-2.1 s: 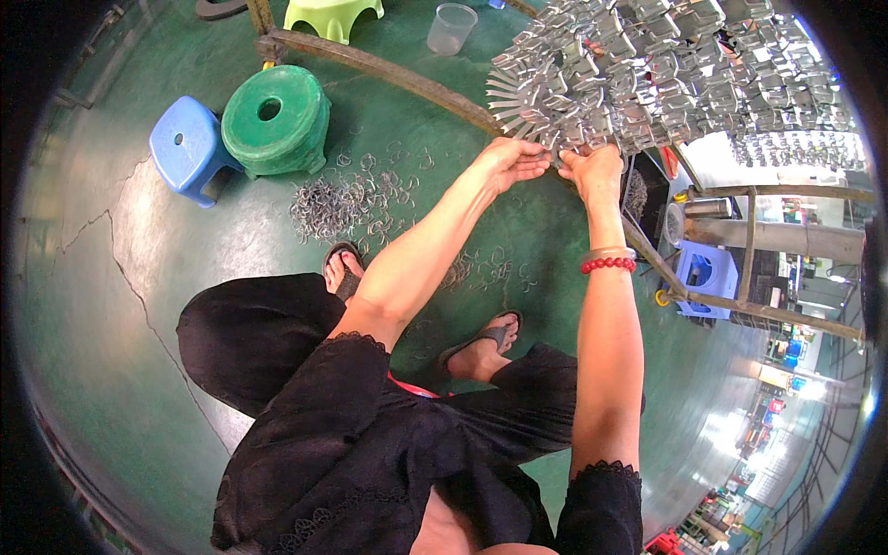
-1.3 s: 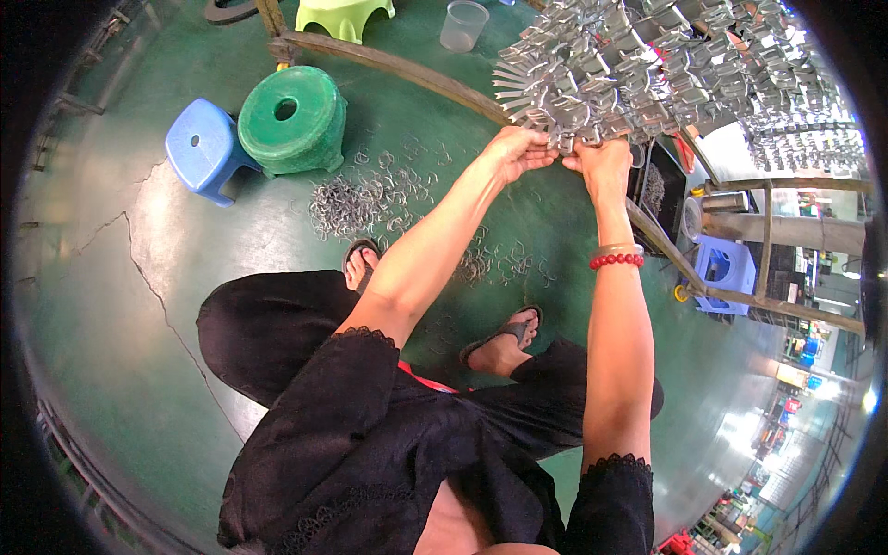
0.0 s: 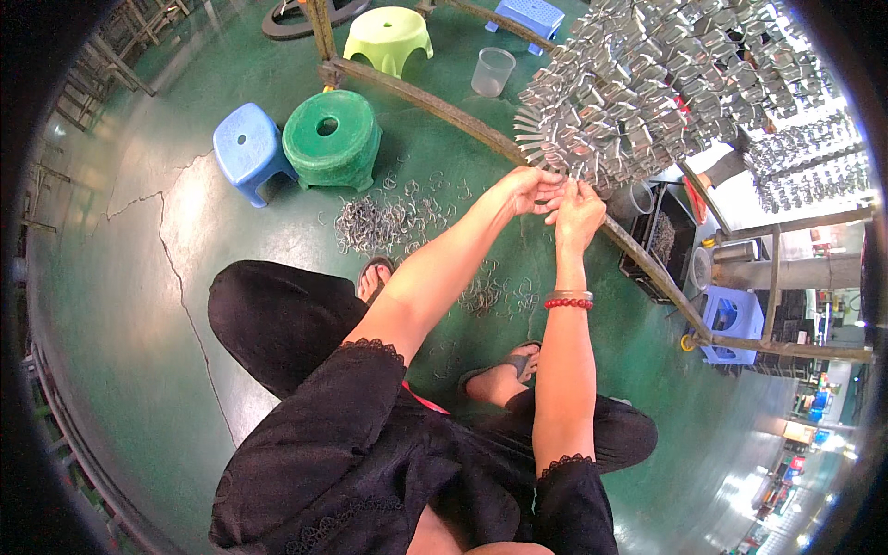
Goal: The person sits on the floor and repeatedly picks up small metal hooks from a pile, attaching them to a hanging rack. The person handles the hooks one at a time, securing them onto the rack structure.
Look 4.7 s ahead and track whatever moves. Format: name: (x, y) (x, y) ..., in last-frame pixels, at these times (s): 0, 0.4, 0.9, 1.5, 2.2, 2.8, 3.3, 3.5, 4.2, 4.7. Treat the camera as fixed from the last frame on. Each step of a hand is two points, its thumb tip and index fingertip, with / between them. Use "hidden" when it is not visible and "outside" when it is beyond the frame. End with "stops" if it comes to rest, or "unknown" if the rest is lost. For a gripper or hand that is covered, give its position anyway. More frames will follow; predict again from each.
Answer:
chain of linked metal buckles: (613, 122) (613, 130) (610, 139) (600, 126) (614, 92) (606, 83) (657, 82) (662, 76) (731, 118) (687, 100)
left hand: (559, 176)/(562, 180) (563, 177)/(563, 179) (554, 188)/(554, 209) (549, 188)/(547, 202) (529, 186)/(522, 202) unknown
right hand: (570, 180)/(564, 183) (579, 193)/(574, 199) (577, 199)/(577, 199) (564, 198)/(561, 195) (559, 196)/(563, 196) (553, 198)/(561, 200) (552, 196)/(558, 201) (565, 198)/(572, 191) unknown

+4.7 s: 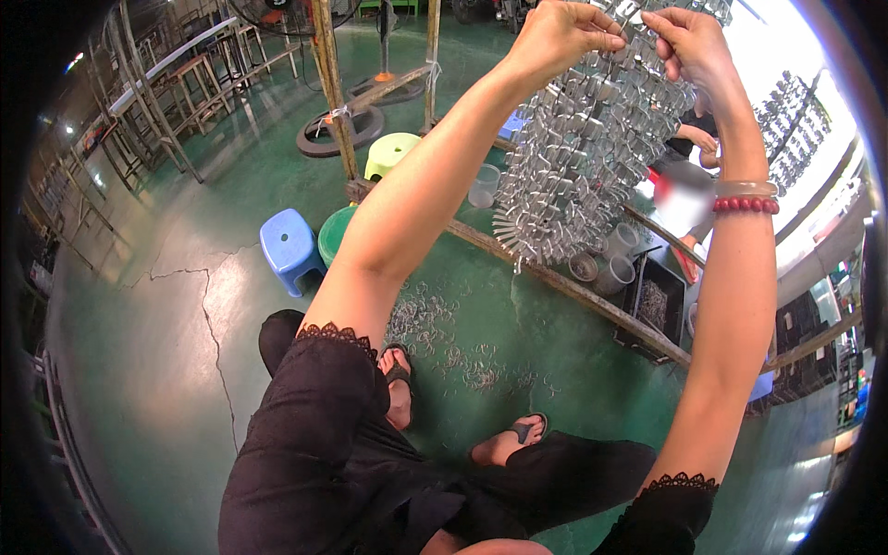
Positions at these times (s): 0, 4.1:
left hand: (618, 46)/(615, 42) (428, 336)/(420, 332)

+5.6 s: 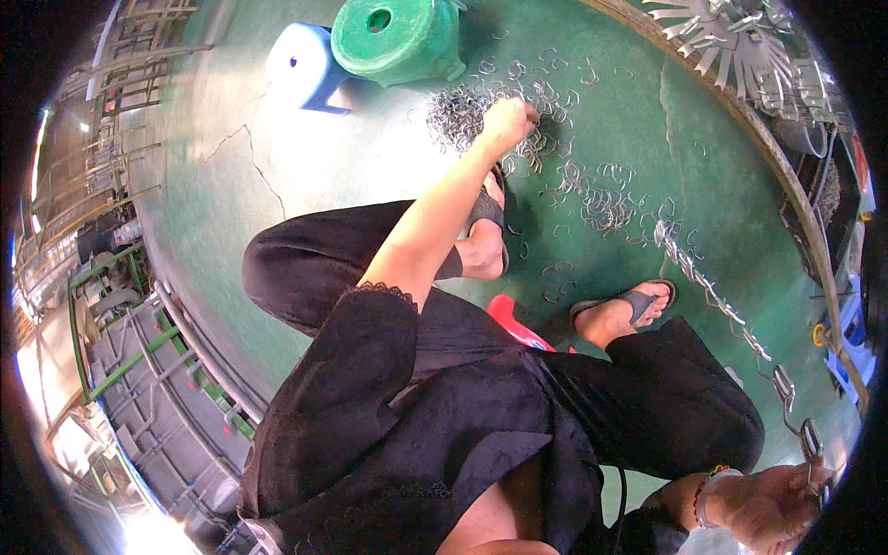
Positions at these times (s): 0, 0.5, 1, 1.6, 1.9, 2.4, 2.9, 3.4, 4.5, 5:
chain of linked metal buckles: hidden hidden (753, 323) (793, 396) (803, 459) hidden hidden hidden hidden hidden
small metal hook: hidden hidden (561, 92) (724, 26) hidden hidden hidden hidden hidden hidden
left hand: (530, 126)/(536, 120) (551, 103)/(548, 100) (555, 110)/(555, 102) (721, 42)/(718, 35) unknown

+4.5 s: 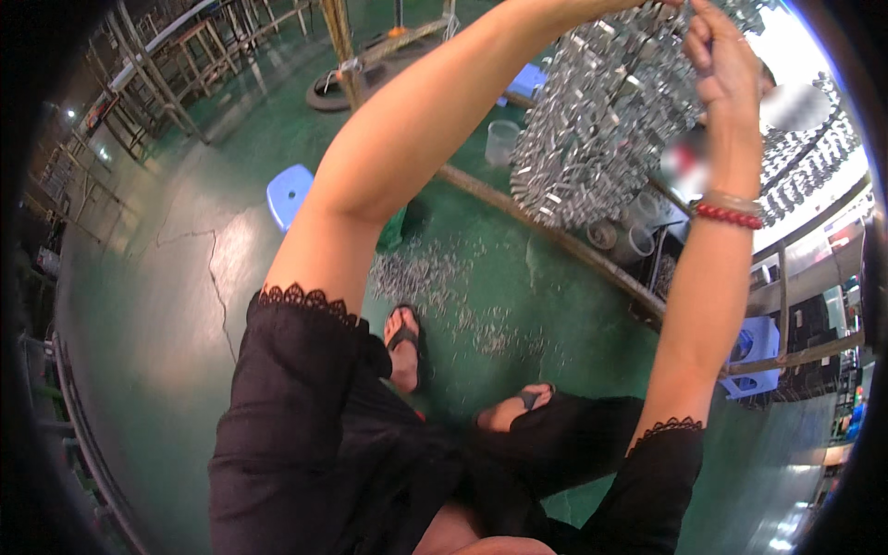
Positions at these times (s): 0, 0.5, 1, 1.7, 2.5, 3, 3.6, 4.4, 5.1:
chain of linked metal buckles: (610, 118) (607, 131) (604, 144) (583, 139) (607, 182) (604, 164) (605, 186) (595, 211) (593, 218)
right hand: (693, 8)/(697, 32) (663, 183)/(669, 173) (532, 227)/(561, 226) (537, 238)/(538, 236) (560, 251)/(562, 241) (562, 229)/(565, 233) (570, 221)/(577, 229) (571, 230)/(573, 233) (574, 234)/(577, 239)

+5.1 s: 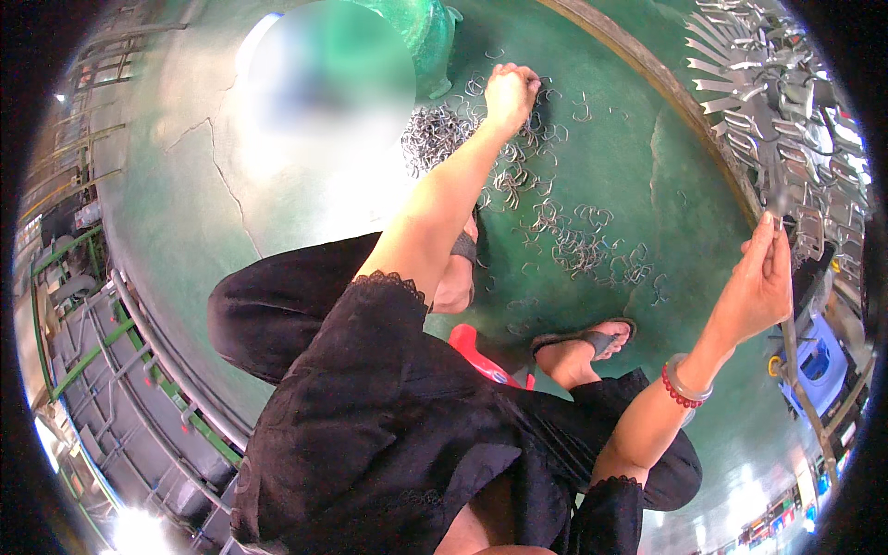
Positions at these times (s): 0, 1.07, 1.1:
left hand: (535, 84)/(531, 79) (488, 132)/(508, 131) (492, 133)/(511, 131)

